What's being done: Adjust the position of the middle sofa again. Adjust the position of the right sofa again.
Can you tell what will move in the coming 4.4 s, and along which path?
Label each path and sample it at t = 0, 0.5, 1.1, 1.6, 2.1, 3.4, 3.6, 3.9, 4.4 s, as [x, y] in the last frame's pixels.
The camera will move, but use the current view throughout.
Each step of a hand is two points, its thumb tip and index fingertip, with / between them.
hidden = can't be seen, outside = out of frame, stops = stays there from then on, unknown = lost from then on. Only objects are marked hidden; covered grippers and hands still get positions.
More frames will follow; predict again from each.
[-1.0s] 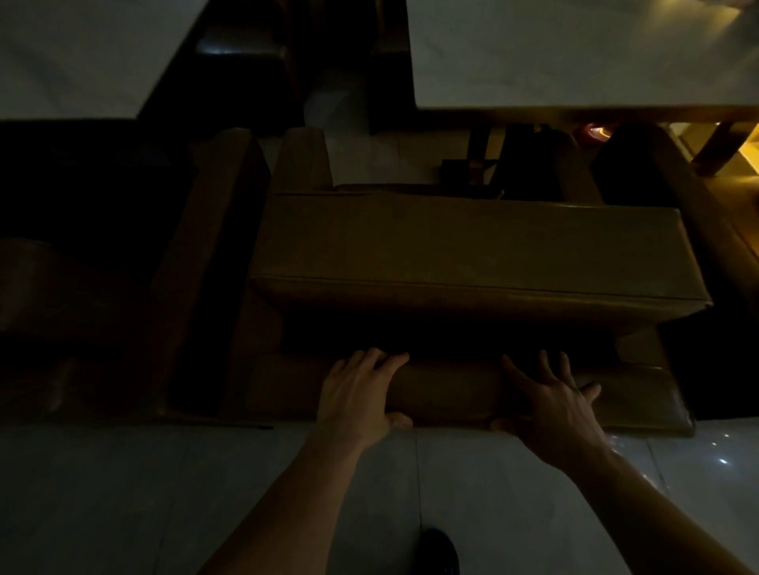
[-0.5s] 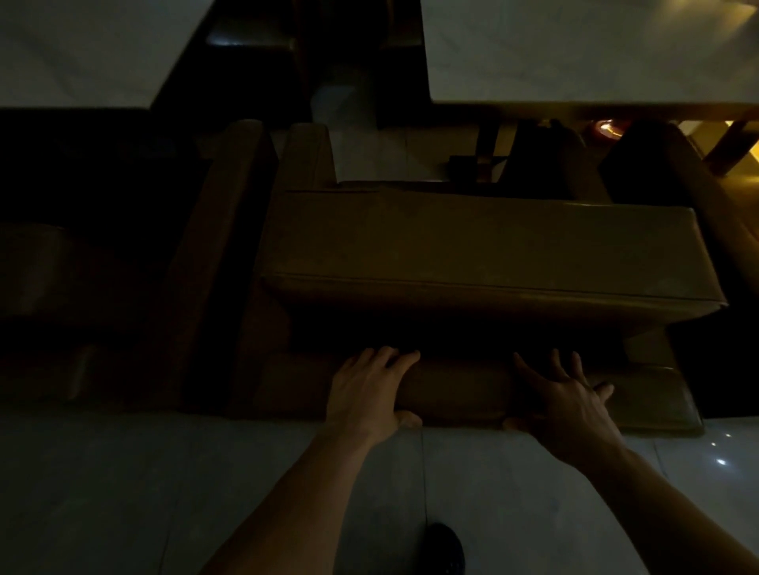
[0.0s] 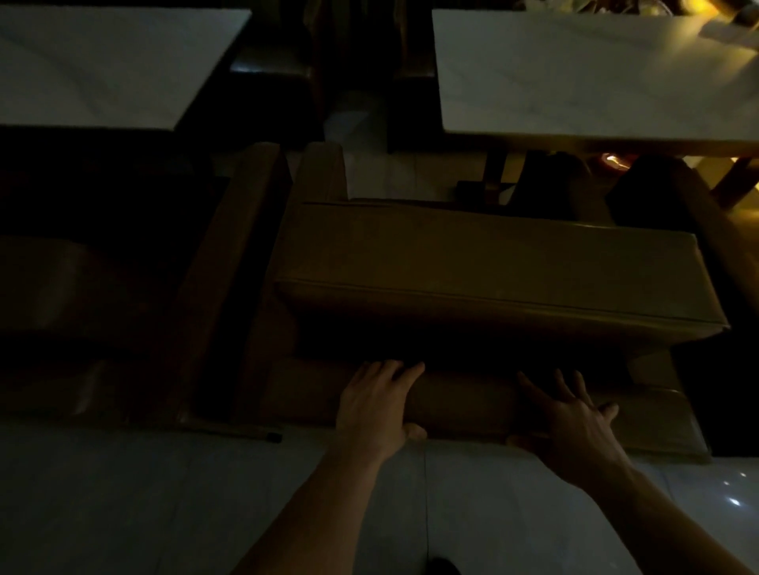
brown leather sofa chair: [480, 282] [477, 289] [480, 287] [476, 288] [461, 286] stops
brown leather sofa chair: [726, 249] [726, 249] [726, 249] [726, 249] [726, 249] [726, 249] [726, 249] [726, 249] outside
left hand: [429, 424]/[422, 353] [423, 428]/[419, 359] [423, 430]/[421, 359] [425, 437]/[421, 359] [493, 478]/[471, 367] outside outside outside outside
right hand: [506, 434]/[522, 363] [500, 441]/[517, 370] [501, 443]/[520, 368] [502, 442]/[524, 368] [562, 494]/[588, 392] outside outside outside outside

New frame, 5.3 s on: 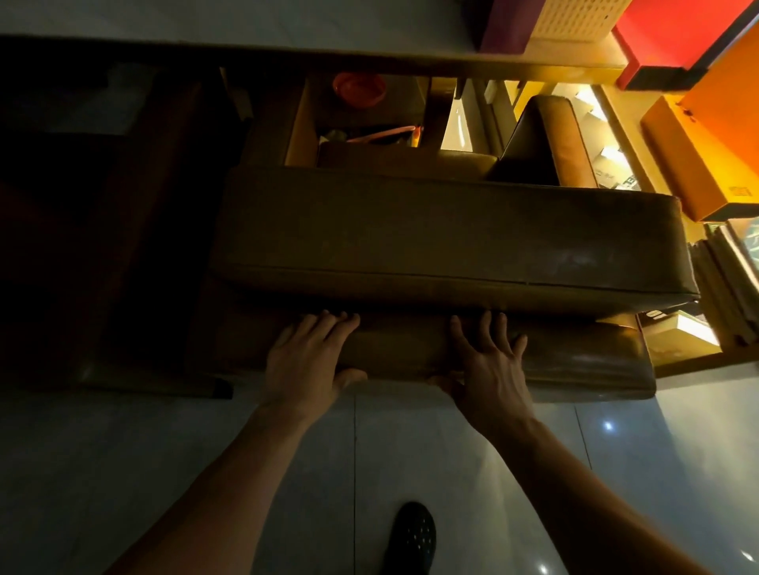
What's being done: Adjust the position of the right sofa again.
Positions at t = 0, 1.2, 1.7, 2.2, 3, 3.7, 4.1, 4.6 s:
brown leather sofa chair: [441, 249] [411, 251] [411, 238] [410, 246] [428, 255] [404, 239] [405, 237] [418, 240]
left hand: [367, 370]/[353, 315] [305, 371]/[295, 313] [309, 361]/[292, 300] [306, 375]/[289, 313] [307, 373]/[293, 312] [317, 366]/[300, 306] [316, 365]/[301, 306] [283, 394]/[281, 332]
right hand: [428, 372]/[455, 312] [375, 367]/[398, 316] [371, 365]/[399, 312] [367, 382]/[397, 328] [369, 366]/[400, 329] [382, 369]/[405, 310] [382, 365]/[403, 307] [358, 379]/[391, 322]

